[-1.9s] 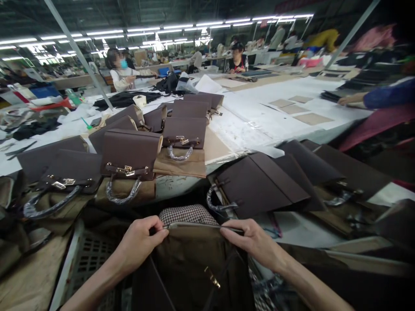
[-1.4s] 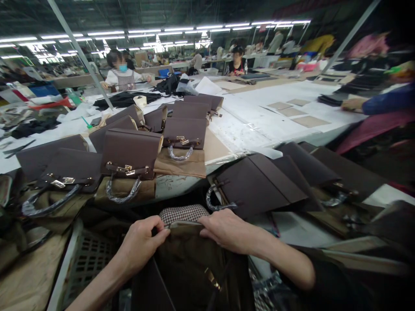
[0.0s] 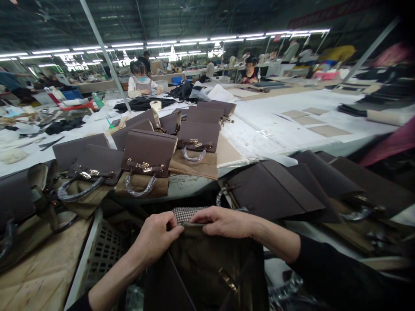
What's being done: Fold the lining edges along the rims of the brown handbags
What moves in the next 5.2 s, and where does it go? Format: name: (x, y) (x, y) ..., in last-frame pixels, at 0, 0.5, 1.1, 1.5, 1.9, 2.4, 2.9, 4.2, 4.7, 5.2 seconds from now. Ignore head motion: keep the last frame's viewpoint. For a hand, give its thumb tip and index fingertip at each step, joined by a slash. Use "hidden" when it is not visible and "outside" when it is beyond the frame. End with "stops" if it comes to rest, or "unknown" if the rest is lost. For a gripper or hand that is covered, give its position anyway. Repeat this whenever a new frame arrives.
brown handbag with olive lining: (204, 270) (208, 272) (208, 273) (207, 270) (207, 268) (226, 270) (222, 271) hidden (218, 232) (212, 242)
left hand: (181, 226)/(174, 233) (182, 226)/(176, 233) (182, 227)/(177, 234) (183, 230)/(176, 221) (168, 242)/(169, 236) (187, 234)/(188, 240) (185, 233)/(185, 240) (153, 203)/(158, 197) (184, 239)/(176, 223) (172, 264)/(170, 257)
right hand: (206, 235)/(189, 231) (191, 233)/(194, 234) (191, 234)/(198, 237) (190, 231)/(193, 233) (192, 228)/(188, 228) (207, 228)/(195, 226) (192, 230)/(194, 235) unknown

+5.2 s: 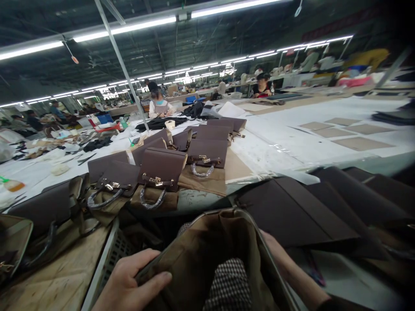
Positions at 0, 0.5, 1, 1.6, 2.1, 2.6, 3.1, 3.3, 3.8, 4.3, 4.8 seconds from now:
brown handbag with olive lining: (214, 259) (212, 267) (216, 261) (217, 264) (210, 269) (208, 269) (207, 267) (206, 265) (205, 267) (202, 273) (196, 273)
left hand: (171, 272)/(171, 267) (177, 270)/(178, 270) (178, 265)/(177, 263) (176, 266)/(175, 264) (172, 269)/(173, 261) (163, 264)/(168, 256) (170, 266)/(174, 263) (172, 266)/(175, 263) (171, 266)/(174, 262) (171, 267)/(177, 263) (155, 258)/(157, 269)
right hand: (251, 222)/(244, 224) (205, 231)/(200, 221) (215, 224)/(217, 217) (221, 228)/(223, 230) (202, 235)/(201, 228) (203, 227)/(207, 229) (198, 223)/(203, 224) (198, 223)/(202, 224) (197, 224)/(201, 224) (194, 224)/(196, 225) (195, 222)/(200, 225)

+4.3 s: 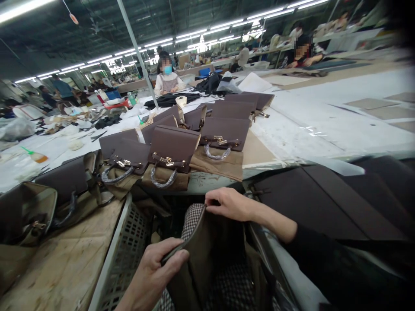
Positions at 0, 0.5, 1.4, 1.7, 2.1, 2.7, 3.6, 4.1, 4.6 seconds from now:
brown handbag with olive lining: (217, 259) (211, 258) (212, 250) (212, 250) (210, 247) (216, 244) (225, 249) stops
left hand: (185, 251)/(190, 246) (168, 239)/(170, 249) (186, 227)/(180, 238) (204, 213)/(199, 223) (208, 213)/(205, 216) (206, 212)/(203, 218) (211, 216)/(206, 222) stops
right hand: (209, 209)/(211, 210) (210, 207)/(214, 210) (213, 210)/(215, 212) (214, 210)/(216, 212) (210, 208)/(213, 209) (223, 209)/(226, 211) (234, 215)/(236, 216) (238, 218)/(235, 220) (235, 217)/(234, 216)

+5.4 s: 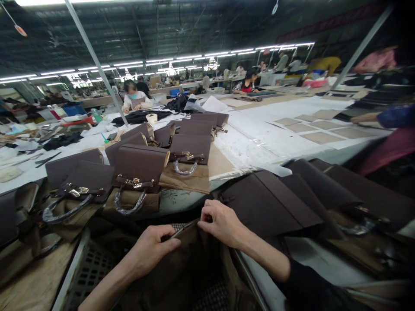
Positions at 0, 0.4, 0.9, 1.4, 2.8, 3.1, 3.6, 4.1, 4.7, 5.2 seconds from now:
brown handbag with olive lining: (191, 270) (188, 270) (186, 272) (187, 272) (192, 274) (182, 298) (168, 291) (174, 287) (173, 289) (177, 294)
left hand: (179, 240)/(175, 248) (180, 240)/(175, 249) (184, 230)/(186, 237) (190, 229)/(186, 235) (200, 232)/(192, 235) (164, 249)/(160, 250) (153, 274)/(170, 240) (171, 243)/(165, 247) stops
right hand: (202, 222)/(206, 225) (200, 222)/(198, 217) (200, 228)/(188, 223) (199, 228)/(190, 222) (239, 300)/(237, 242) (252, 302)/(230, 258) (214, 262)/(202, 246) (217, 252)/(205, 253) (216, 248)/(214, 261) (218, 252)/(214, 262)

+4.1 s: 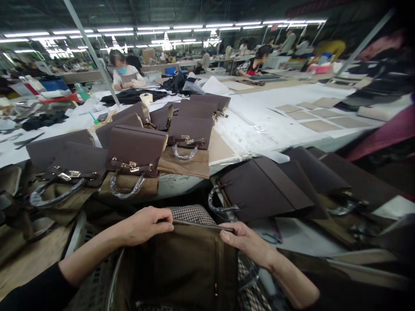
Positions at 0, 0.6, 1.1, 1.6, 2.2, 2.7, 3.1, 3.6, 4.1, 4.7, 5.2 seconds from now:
brown handbag with olive lining: (178, 266) (178, 268) (182, 272) (184, 271) (181, 272) (183, 275) (182, 279) (182, 274) (177, 275) (174, 281) (178, 278)
left hand: (175, 226)/(168, 230) (174, 225)/(165, 229) (175, 225)/(167, 229) (177, 225)/(169, 230) (176, 229)/(169, 232) (176, 227)/(168, 231) (174, 229)/(166, 231) (171, 231)/(158, 225) (155, 241)/(160, 236) (159, 234)/(154, 240) (155, 232)/(148, 241)
right hand: (222, 234)/(209, 235) (219, 230)/(216, 241) (222, 233)/(216, 242) (215, 232)/(215, 242) (192, 226)/(194, 233) (191, 229)/(195, 236) (198, 237)/(187, 234) (177, 232)/(178, 235) (184, 231)/(186, 237) (163, 234)/(170, 238) (183, 228)/(193, 237)

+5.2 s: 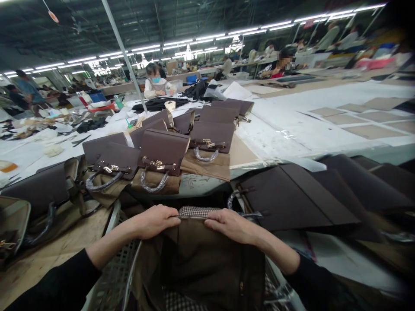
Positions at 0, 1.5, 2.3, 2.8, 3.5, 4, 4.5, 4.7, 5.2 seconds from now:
brown handbag with olive lining: (201, 263) (210, 264) (219, 260) (217, 254) (218, 259) (223, 263) stops
left hand: (181, 220)/(174, 228) (168, 223)/(178, 222) (197, 221)/(204, 219) (196, 219)/(203, 218) (196, 215)/(199, 217) (210, 221)/(215, 220) (210, 218)/(216, 221) (210, 219)/(217, 221) (215, 219)/(216, 222)
right hand: (205, 222)/(214, 231) (216, 216)/(217, 220) (222, 215)/(219, 209) (216, 210)/(216, 210) (219, 220)/(217, 221) (224, 226)/(222, 225) (225, 226)/(222, 225) (225, 226)/(222, 224) (228, 226)/(225, 221)

